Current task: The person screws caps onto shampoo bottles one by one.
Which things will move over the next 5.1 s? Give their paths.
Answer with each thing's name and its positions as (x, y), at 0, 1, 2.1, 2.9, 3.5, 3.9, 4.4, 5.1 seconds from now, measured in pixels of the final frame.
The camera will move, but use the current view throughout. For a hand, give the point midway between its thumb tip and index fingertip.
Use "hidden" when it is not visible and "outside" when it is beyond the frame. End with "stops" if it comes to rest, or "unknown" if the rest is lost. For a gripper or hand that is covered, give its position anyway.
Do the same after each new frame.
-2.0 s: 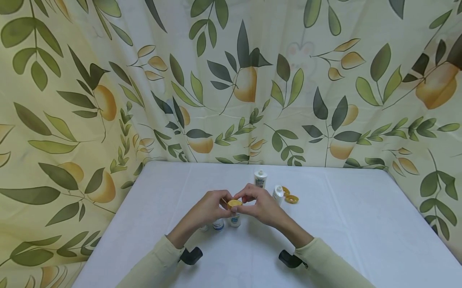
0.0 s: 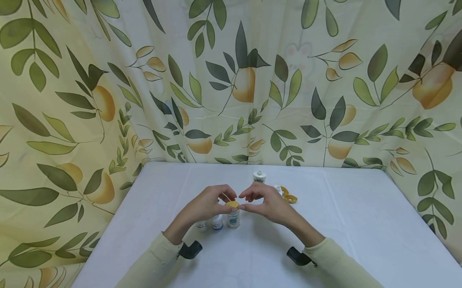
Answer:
white shampoo bottle: (278, 190) (278, 190) (278, 190) (278, 190) (278, 190) (275, 198) stops
left hand: (245, 205) (259, 196) (280, 191) (285, 192) stops
right hand: (248, 202) (264, 189) (290, 176) (296, 182) (295, 187) (295, 190) (296, 191) (297, 193)

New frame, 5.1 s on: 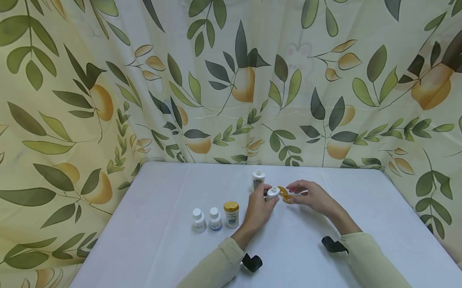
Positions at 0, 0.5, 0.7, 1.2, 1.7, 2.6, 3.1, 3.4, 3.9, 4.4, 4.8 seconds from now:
white shampoo bottle: (272, 199) (271, 199) (270, 199) (270, 199) (270, 198) (269, 195) (269, 194) (268, 192) (264, 189) (259, 186) (256, 185)
yellow bottle cap: (289, 199) (289, 198) (289, 198) (289, 198) (289, 198) (289, 196) (288, 192) (288, 189) (286, 184) (284, 182) (282, 180)
left hand: (284, 193) (283, 194) (282, 194) (283, 193) (282, 193) (279, 188) (279, 186) (278, 184) (274, 180) (268, 177) (265, 176)
right hand: (296, 194) (297, 196) (296, 197) (295, 199) (295, 198) (296, 195) (296, 192) (294, 188) (290, 184) (289, 182) (287, 180)

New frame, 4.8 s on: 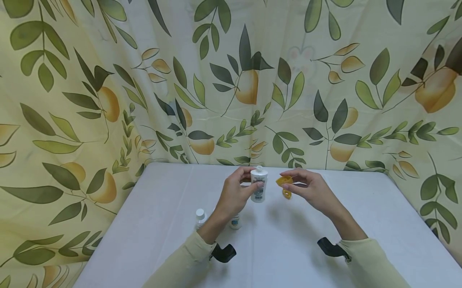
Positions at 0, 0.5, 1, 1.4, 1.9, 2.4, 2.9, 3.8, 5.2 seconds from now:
yellow bottle cap: (284, 181) (281, 178) (276, 173) (273, 170) (266, 170) (263, 172) (262, 173) stops
right hand: (290, 181) (285, 177) (281, 175) (278, 173) (274, 171) (271, 173) (269, 174) (272, 173) (273, 174)

